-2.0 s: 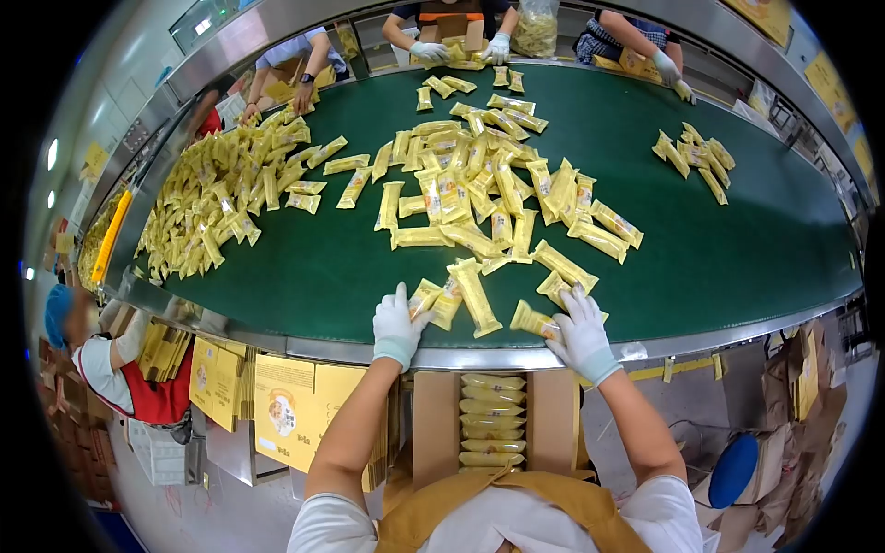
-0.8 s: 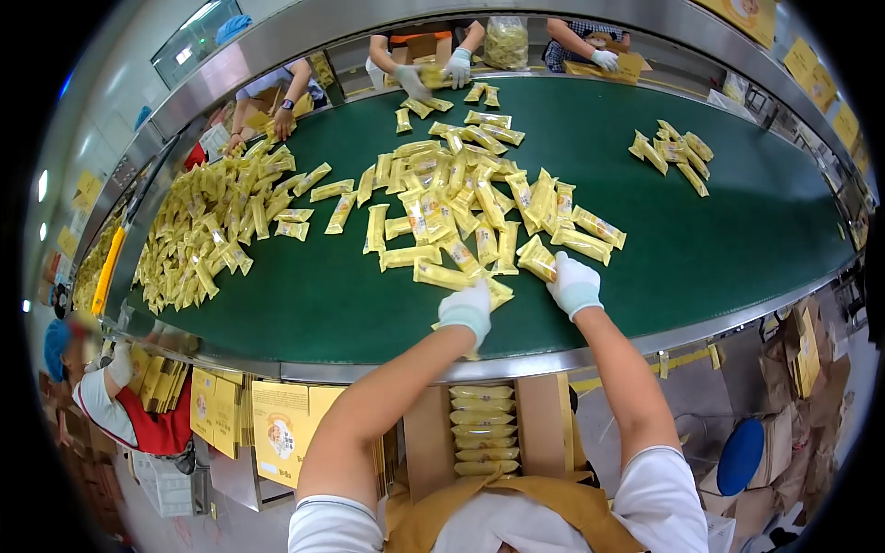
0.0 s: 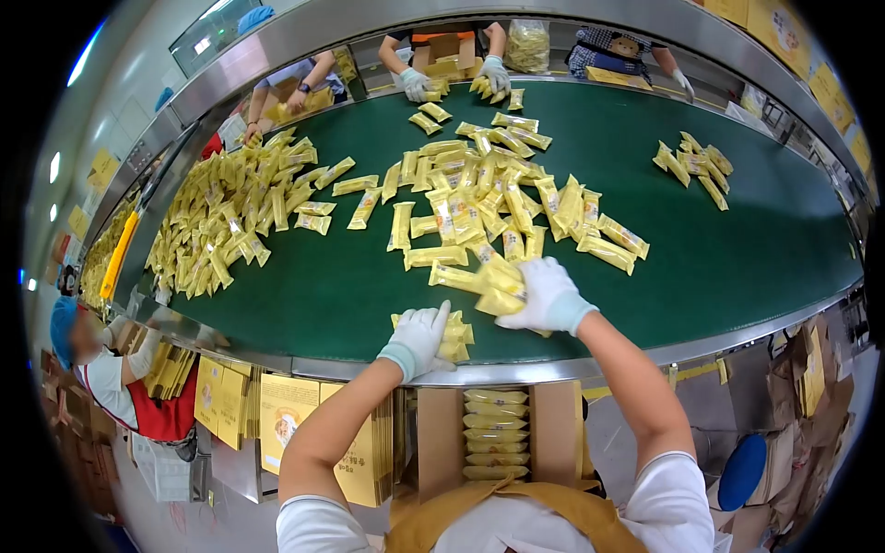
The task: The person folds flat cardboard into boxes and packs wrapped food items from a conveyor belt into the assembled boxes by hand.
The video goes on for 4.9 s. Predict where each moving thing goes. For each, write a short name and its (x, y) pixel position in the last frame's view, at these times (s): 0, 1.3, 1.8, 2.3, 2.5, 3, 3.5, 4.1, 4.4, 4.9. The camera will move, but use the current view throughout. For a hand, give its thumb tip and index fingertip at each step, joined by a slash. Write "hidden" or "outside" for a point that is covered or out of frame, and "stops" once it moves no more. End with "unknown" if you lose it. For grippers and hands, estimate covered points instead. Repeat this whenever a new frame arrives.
bunch of yellow snack packets: (442, 336) (447, 319) (445, 325) (448, 324) (443, 321) (375, 358) (476, 432) (474, 416) (442, 413) (442, 413)
bunch of yellow snack packets: (506, 290) (489, 302) (492, 320) (508, 318) (510, 321) (487, 421) (459, 466) (455, 470) (449, 459) (449, 459)
left hand: (451, 366)/(443, 303) (460, 353)/(454, 288) (454, 353)/(460, 294) (461, 353)/(461, 289) (455, 353)/(437, 285) (377, 375)/(404, 323) (475, 454)/(485, 397) (455, 449)/(490, 392) (426, 410)/(458, 388) (468, 246)/(458, 198)
right hand: (503, 321)/(521, 276) (493, 334)/(501, 291) (493, 345)/(480, 288) (509, 348)/(508, 281) (515, 352)/(512, 286) (502, 444)/(482, 387) (471, 492)/(442, 454) (470, 489)/(462, 459) (505, 379)/(496, 361) (479, 247)/(500, 206)

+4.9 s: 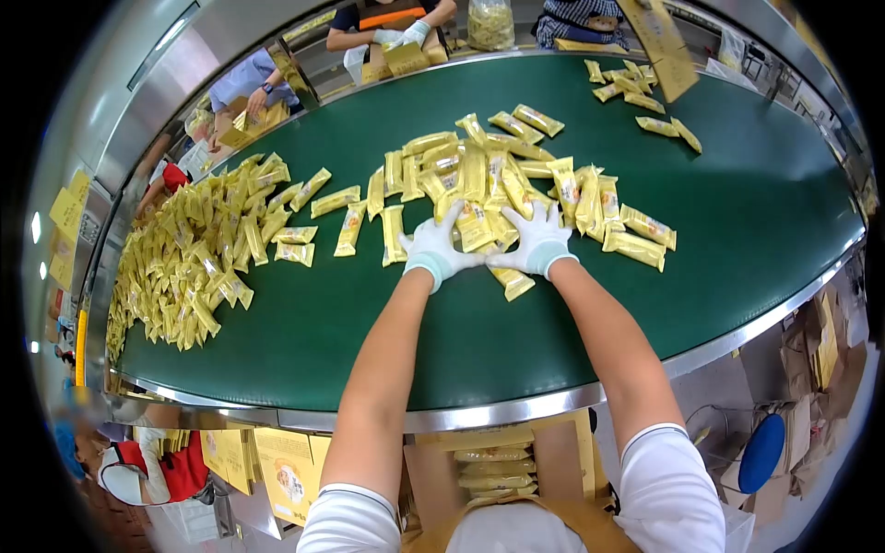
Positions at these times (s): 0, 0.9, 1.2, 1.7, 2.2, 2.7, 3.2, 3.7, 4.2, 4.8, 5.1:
bunch of yellow snack packets: hidden (399, 344) (418, 343) (413, 356) (460, 316) (403, 333) (409, 352) (376, 330) (475, 340) (452, 370) (402, 347)
bunch of yellow snack packets: hidden (549, 322) (546, 313) (510, 361) (583, 309) (584, 355) (530, 318) (518, 374) (548, 346) (520, 371) (524, 384)
left hand: (480, 263)/(459, 206) (370, 379)/(382, 337) (417, 377)/(397, 338) (406, 392)/(391, 363) (471, 328)/(434, 310) (407, 362)/(395, 323) (417, 393)/(386, 333) (383, 342)/(391, 328) (446, 375)/(478, 330) (441, 412)/(446, 359) (415, 391)/(373, 323)
right hand: (493, 263)/(511, 210) (555, 346)/(564, 309) (555, 335)/(554, 303) (520, 375)/(520, 350) (592, 325)/(601, 316) (572, 371)/(595, 328) (506, 340)/(539, 303) (534, 413)/(523, 350) (532, 376)/(553, 331) (530, 404)/(533, 348) (529, 415)/(543, 332)

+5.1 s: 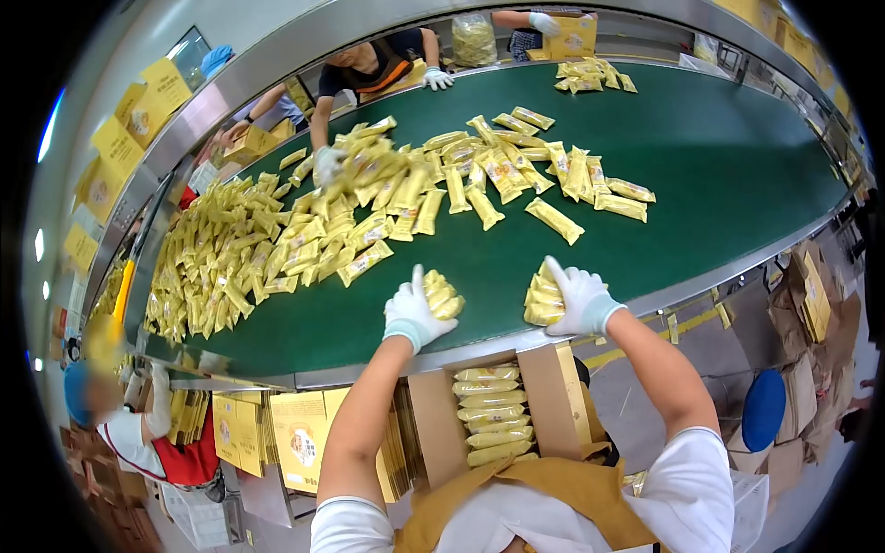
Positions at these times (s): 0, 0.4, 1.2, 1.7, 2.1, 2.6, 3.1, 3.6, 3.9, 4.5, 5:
yellow cardboard box: (495, 416) (495, 416) (495, 416) (495, 416) (495, 416) (479, 421) (481, 436) (484, 345) (465, 292) hidden hidden
bunch of yellow snack packets: (437, 297) (400, 348) (399, 373) (393, 326) (370, 313) stops
bunch of yellow snack packets: (546, 296) (484, 420) (476, 447) (473, 444) (473, 460) (473, 460) (472, 478) (450, 376) (394, 330) hidden hidden
yellow snack packet: hidden hidden hidden hidden (405, 347) (480, 409) (465, 438) (483, 346) (446, 294) hidden hidden
left hand: (454, 324)/(416, 268) (411, 364)/(391, 299) (432, 411)/(380, 330) (406, 343)/(382, 299) (410, 361)/(399, 329) (494, 426)/(484, 386) (378, 436)/(385, 415) (472, 452)/(437, 399) (438, 389)/(404, 345) (240, 27)/(241, 32) (314, 248)/(306, 237)
right hand: (552, 329)/(555, 260) (518, 429)/(467, 388) (490, 469)/(456, 421) (476, 454)/(464, 413) (490, 416)/(481, 401) (494, 362)/(496, 340) (485, 388)/(477, 382) (533, 323)/(551, 326) (544, 306)/(532, 283) outside (585, 129)/(588, 117)

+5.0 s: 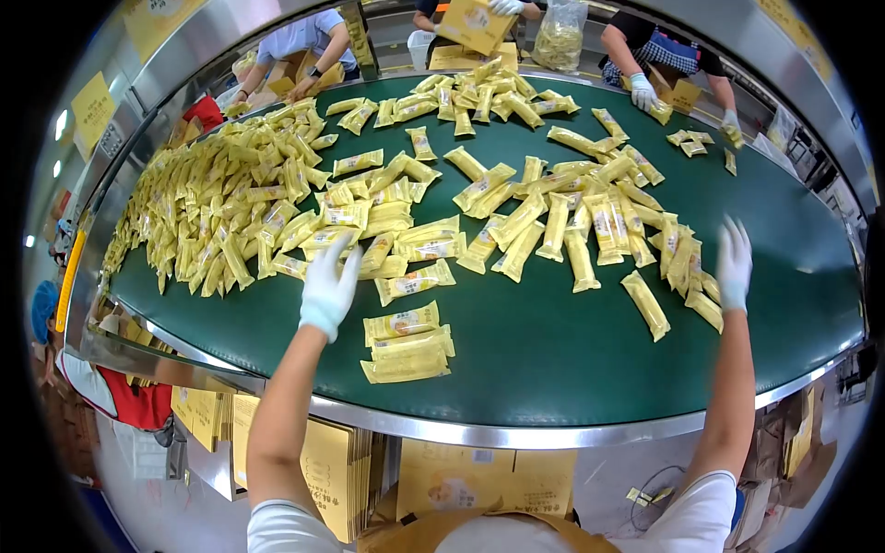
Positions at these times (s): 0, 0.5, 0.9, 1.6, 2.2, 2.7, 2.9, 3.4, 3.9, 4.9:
yellow cardboard box: (487, 481) (487, 481) (487, 481) (485, 465) (529, 522) (526, 526) (532, 530) (458, 517) (456, 531) (466, 501)
pile of yellow snack packets: (602, 221) (586, 225) (499, 250) (506, 230) stops
left hand: (360, 256)/(351, 234) (397, 271)/(387, 246) (441, 305)/(432, 265) (426, 460)/(389, 441) outside outside outside outside/(423, 544) outside/(470, 544) (416, 460)/(438, 463)
right hand: (723, 234)/(728, 219) (633, 245)/(635, 235) (514, 283)/(525, 262) (559, 462)/(578, 449) (622, 516)/(632, 477) (610, 531)/(625, 490) (589, 525)/(609, 491) outside/(494, 550) (480, 550)/(546, 503) (502, 545)/(546, 510)

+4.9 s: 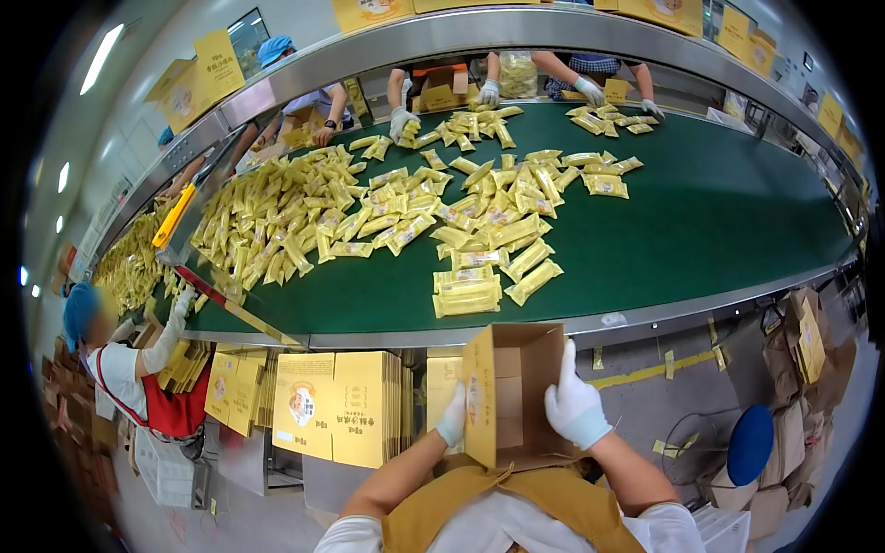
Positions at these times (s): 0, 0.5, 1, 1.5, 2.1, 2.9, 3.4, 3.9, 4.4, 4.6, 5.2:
yellow cardboard box: (514, 395) (487, 394) (463, 398) stops
bunch of yellow snack packets: (466, 293) (466, 293) (466, 293) (457, 294) (438, 295) (444, 278) (441, 299) (420, 267) (424, 236) (413, 258) (380, 289)
bunch of yellow snack packets: hidden hidden (529, 272) (527, 284) (534, 309) (534, 262) (535, 275) (469, 262) (483, 288) (493, 293) (459, 336)
left hand: (465, 386)/(484, 391) (452, 386)/(448, 381) (445, 337)/(433, 310) (472, 314)/(471, 272) (442, 311)/(441, 287) (443, 284)/(442, 269) (450, 322)/(443, 278) (434, 282)/(417, 252) (433, 251)/(413, 226) (422, 277)/(404, 245) (394, 300)/(366, 257)
right hand: (554, 392)/(576, 342) (518, 385)/(539, 346) (532, 323)/(534, 298) (510, 253)/(512, 231) (538, 326)/(538, 304) (548, 270)/(545, 256) (536, 297)/(544, 251) (470, 285)/(485, 257) (487, 313)/(491, 280) (495, 320)/(497, 278) (476, 364)/(462, 295)

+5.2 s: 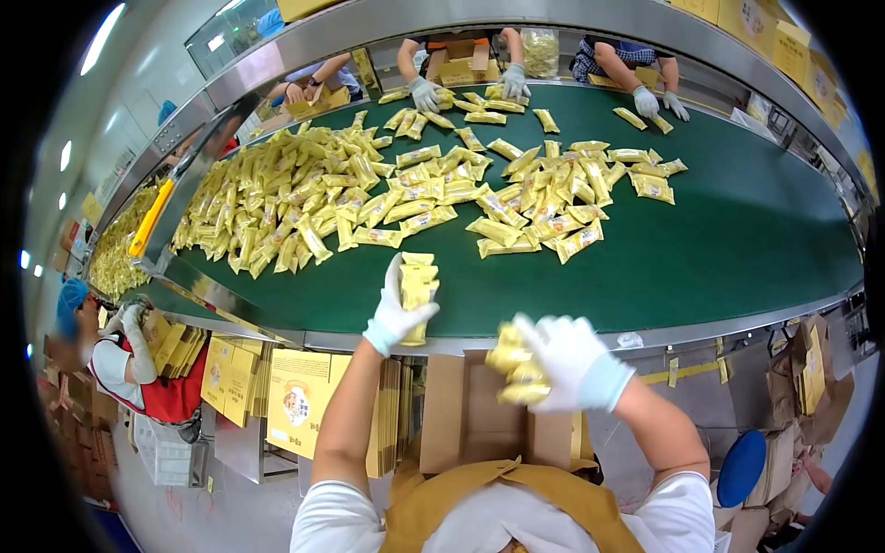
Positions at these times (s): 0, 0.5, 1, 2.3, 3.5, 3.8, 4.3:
bunch of yellow snack packets: (418, 294) (510, 397) (497, 395) (472, 380) stops
bunch of yellow snack packets: (519, 365) (484, 436) (475, 448) (471, 430) stops
bunch of yellow snack packets: hidden hidden hidden (388, 234) (439, 286) (465, 282) (431, 272)
bunch of yellow snack packets: hidden hidden hidden (573, 242) (525, 309) (527, 308) (514, 313)
left hand: (438, 313)/(402, 256) (508, 434)/(515, 350) (498, 408)/(506, 362) (406, 236)/(392, 217) (433, 304)/(431, 276) (452, 299)/(452, 280) (425, 294)/(422, 269)
right hand: (535, 396)/(525, 319) (489, 459)/(470, 427) (467, 465)/(462, 436) (571, 238)/(581, 222) (529, 330)/(535, 299) (538, 326)/(532, 303) (519, 328)/(522, 309)

